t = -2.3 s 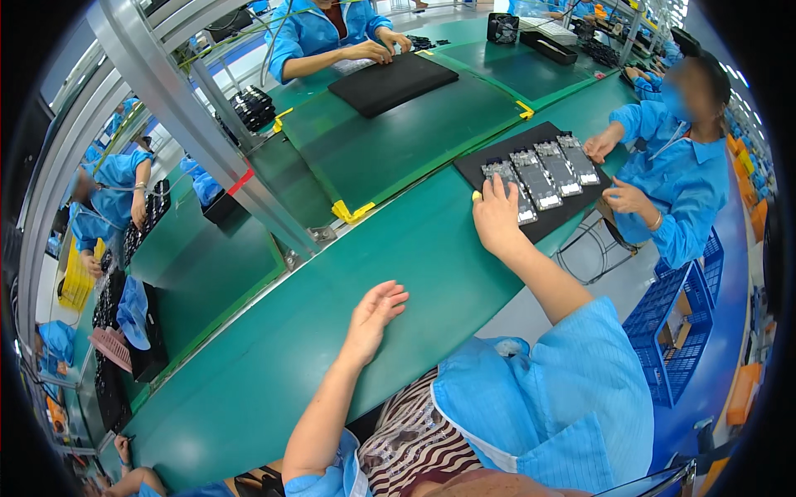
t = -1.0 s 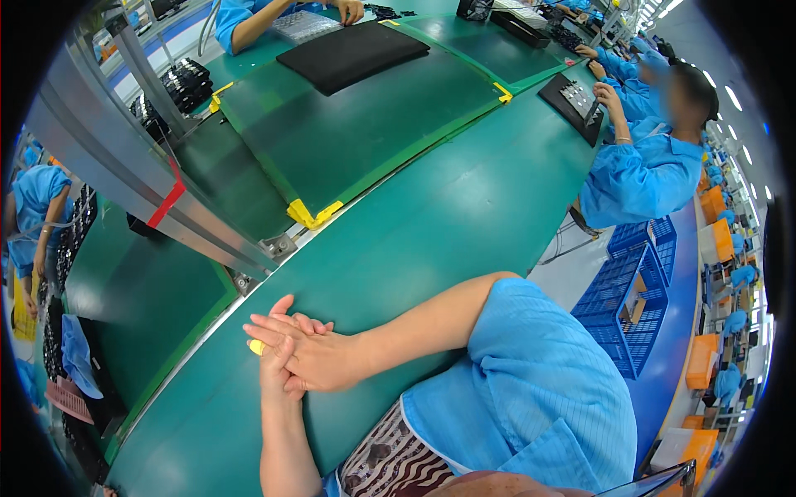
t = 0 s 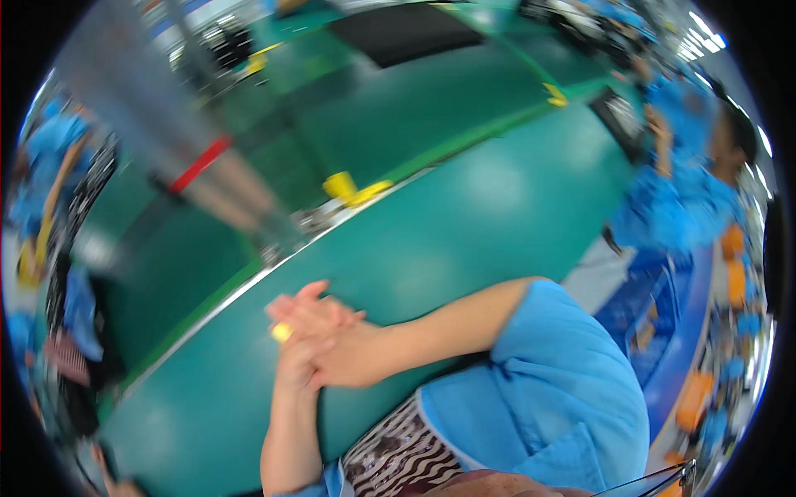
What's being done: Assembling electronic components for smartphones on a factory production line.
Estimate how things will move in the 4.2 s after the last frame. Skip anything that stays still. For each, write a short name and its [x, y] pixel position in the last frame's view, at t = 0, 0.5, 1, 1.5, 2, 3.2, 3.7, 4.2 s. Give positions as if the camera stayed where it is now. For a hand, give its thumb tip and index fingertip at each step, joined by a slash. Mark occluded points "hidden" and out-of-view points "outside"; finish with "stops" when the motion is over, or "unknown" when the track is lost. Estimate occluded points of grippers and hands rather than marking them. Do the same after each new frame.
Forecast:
left hand: [331, 341]/[322, 281] [347, 303]/[347, 258] [295, 291]/[330, 252] [325, 283]/[345, 273] stops
right hand: [322, 376]/[290, 328] [330, 349]/[301, 301] [344, 378]/[307, 321] [352, 374]/[308, 348] stops

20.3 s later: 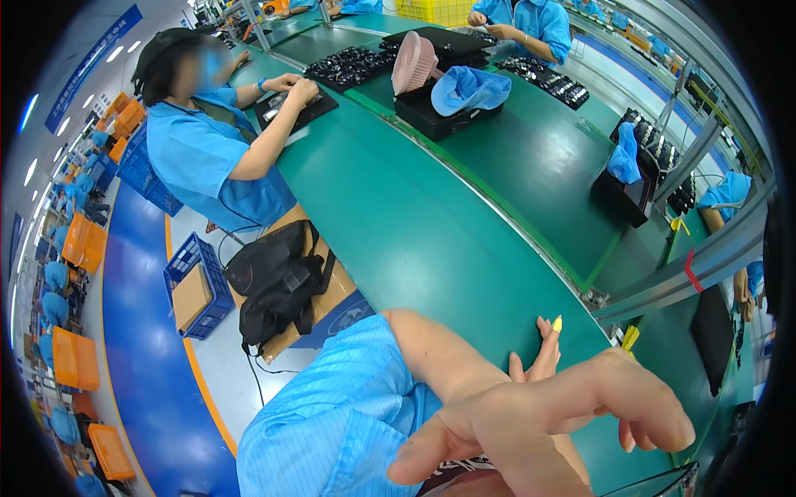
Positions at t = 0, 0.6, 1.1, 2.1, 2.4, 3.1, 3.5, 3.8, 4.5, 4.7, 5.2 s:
left hand: [375, 461]/outside [404, 445]/outside [393, 428]/outside [499, 409]/[618, 465] [620, 414]/[636, 425] [604, 488]/[582, 474] outside/[581, 473] outside/[592, 461] outside/[581, 443] outside/[585, 442] outside/[589, 433]
right hand: [515, 359]/[557, 320] [516, 359]/[556, 321] [517, 356]/[558, 317] [507, 363]/[515, 335] stops

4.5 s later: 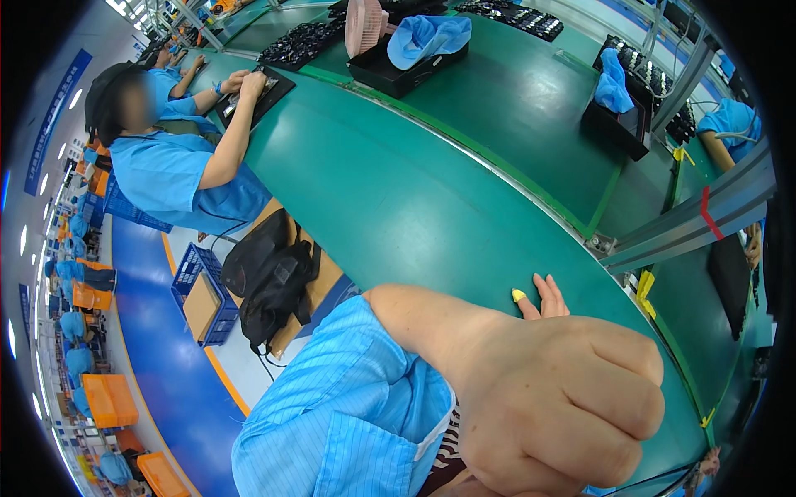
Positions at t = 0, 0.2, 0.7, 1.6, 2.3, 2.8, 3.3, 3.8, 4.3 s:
left hand: outside/[567, 469] outside/[572, 469] outside/[581, 453] outside/[573, 462] outside/[586, 452] outside/[584, 450] outside/[581, 445] outside/[563, 454] outside/[564, 449]
right hand: [514, 325]/[521, 297] [514, 325]/[522, 297] [516, 326]/[521, 298] [515, 325]/[519, 300] [513, 316]/[518, 291] [516, 316]/[516, 301] [517, 308]/[533, 280] [513, 324]/[518, 300] [515, 324]/[518, 299]

